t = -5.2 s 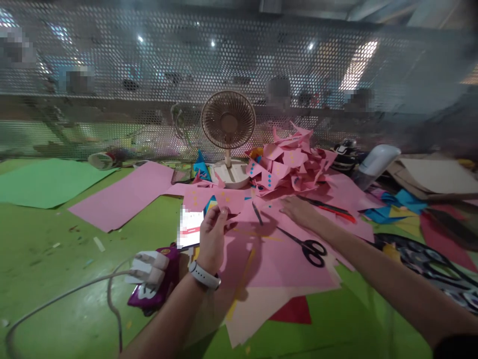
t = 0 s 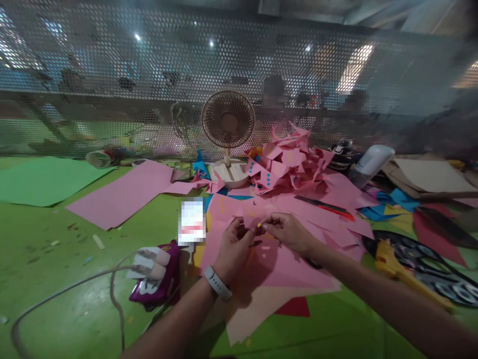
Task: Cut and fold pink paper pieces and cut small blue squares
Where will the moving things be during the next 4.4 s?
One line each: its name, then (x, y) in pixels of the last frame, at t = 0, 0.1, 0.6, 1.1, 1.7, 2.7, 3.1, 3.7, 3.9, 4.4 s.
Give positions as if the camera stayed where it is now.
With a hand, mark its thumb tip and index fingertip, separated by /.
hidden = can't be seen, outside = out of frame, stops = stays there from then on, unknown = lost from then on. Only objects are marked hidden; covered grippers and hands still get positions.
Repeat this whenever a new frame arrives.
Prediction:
tiny yellow paper piece: (259, 225) (260, 227) (271, 226) (268, 227) (263, 227) (266, 229) hidden hidden hidden hidden
left hand: (260, 226)/(251, 228) (263, 228)/(250, 230) (264, 229)/(246, 230) (262, 230)/(241, 231) (263, 230)/(243, 229) (265, 230)/(248, 227) (262, 229)/(248, 227) (257, 228)/(250, 231) stops
right hand: (263, 227)/(260, 229) (264, 228)/(260, 230) (265, 231)/(260, 230) (267, 231)/(259, 225) (267, 232)/(263, 225) (266, 229)/(270, 227) (270, 228)/(267, 230) stops

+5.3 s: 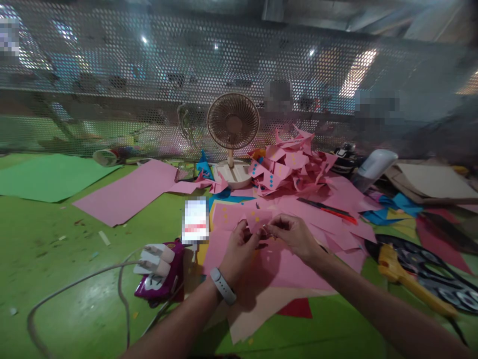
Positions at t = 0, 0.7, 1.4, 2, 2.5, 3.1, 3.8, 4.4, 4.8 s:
folded pink paper with yellow decorations: (244, 215) (244, 214) (244, 215) (245, 216) (245, 215) (246, 215) (246, 216) (249, 220) (255, 222)
left hand: (264, 229)/(256, 232) (264, 229)/(255, 231) (263, 228)/(250, 232) (265, 233)/(261, 232) (268, 233)/(263, 234) (267, 233)/(263, 233) (266, 232)/(265, 231) (269, 231)/(264, 243) (268, 231)/(267, 238)
right hand: (266, 226)/(267, 230) (269, 230)/(268, 230) (271, 232)/(269, 233) (269, 228)/(269, 230) (270, 227)/(269, 229) (270, 224)/(272, 222) (273, 220)/(278, 214) (272, 224)/(276, 223) (274, 222)/(278, 225)

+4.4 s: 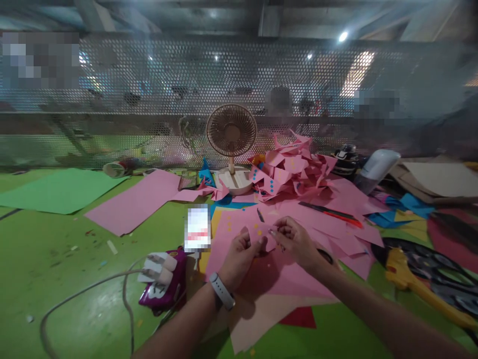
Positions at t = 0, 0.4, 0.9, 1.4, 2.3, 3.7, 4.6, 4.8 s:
folded pink paper with yellow decorations: (249, 226) (255, 228) (258, 214) (269, 184) (238, 221) (293, 148) (298, 149) (298, 149)
left hand: (268, 238)/(264, 249) (267, 237)/(267, 245) (257, 233)/(268, 237) (247, 227)/(262, 231) (247, 226)/(251, 243) (253, 228)/(263, 231) (272, 251)/(257, 225) (282, 278)/(266, 234)
right hand: (272, 230)/(276, 229) (274, 228)/(278, 231) (284, 222)/(284, 228) (291, 206)/(294, 212) (299, 221)/(290, 215) (304, 137)/(302, 138) (265, 249)/(254, 234) (270, 231)/(265, 217)

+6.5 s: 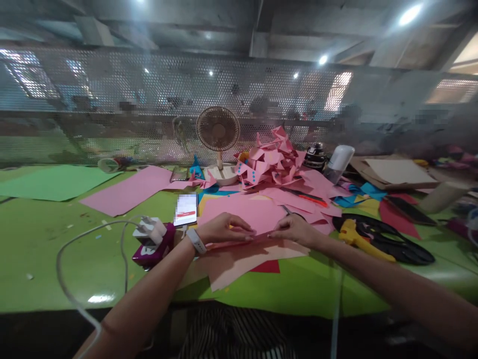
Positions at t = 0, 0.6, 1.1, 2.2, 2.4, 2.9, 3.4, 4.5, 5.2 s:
large pink paper sheet: (246, 215) (248, 219) (244, 222) (237, 225) (235, 224) stops
thin yellow paper strip: hidden hidden (225, 234) hidden hidden (212, 238) (201, 245) stops
left hand: (250, 239)/(254, 232) (252, 236)/(254, 239) (236, 236)/(232, 243) (226, 232)/(217, 244) (228, 232)/(215, 245) (221, 232)/(221, 232) (244, 267)/(249, 236) stops
right hand: (272, 236)/(280, 241) (284, 230)/(273, 216) (276, 216)/(272, 211) (268, 256)/(256, 226) stops

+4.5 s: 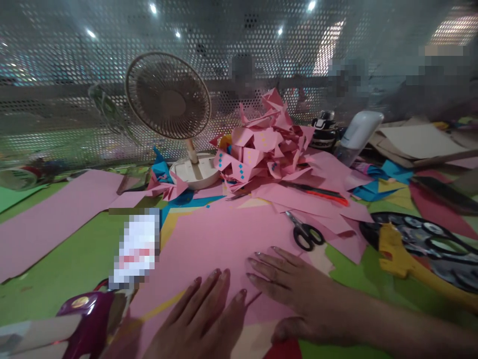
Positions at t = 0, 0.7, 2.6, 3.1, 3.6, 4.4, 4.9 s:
large pink paper sheet: (215, 254) (215, 262) (226, 253) (225, 253) (223, 256) (220, 264) (217, 270)

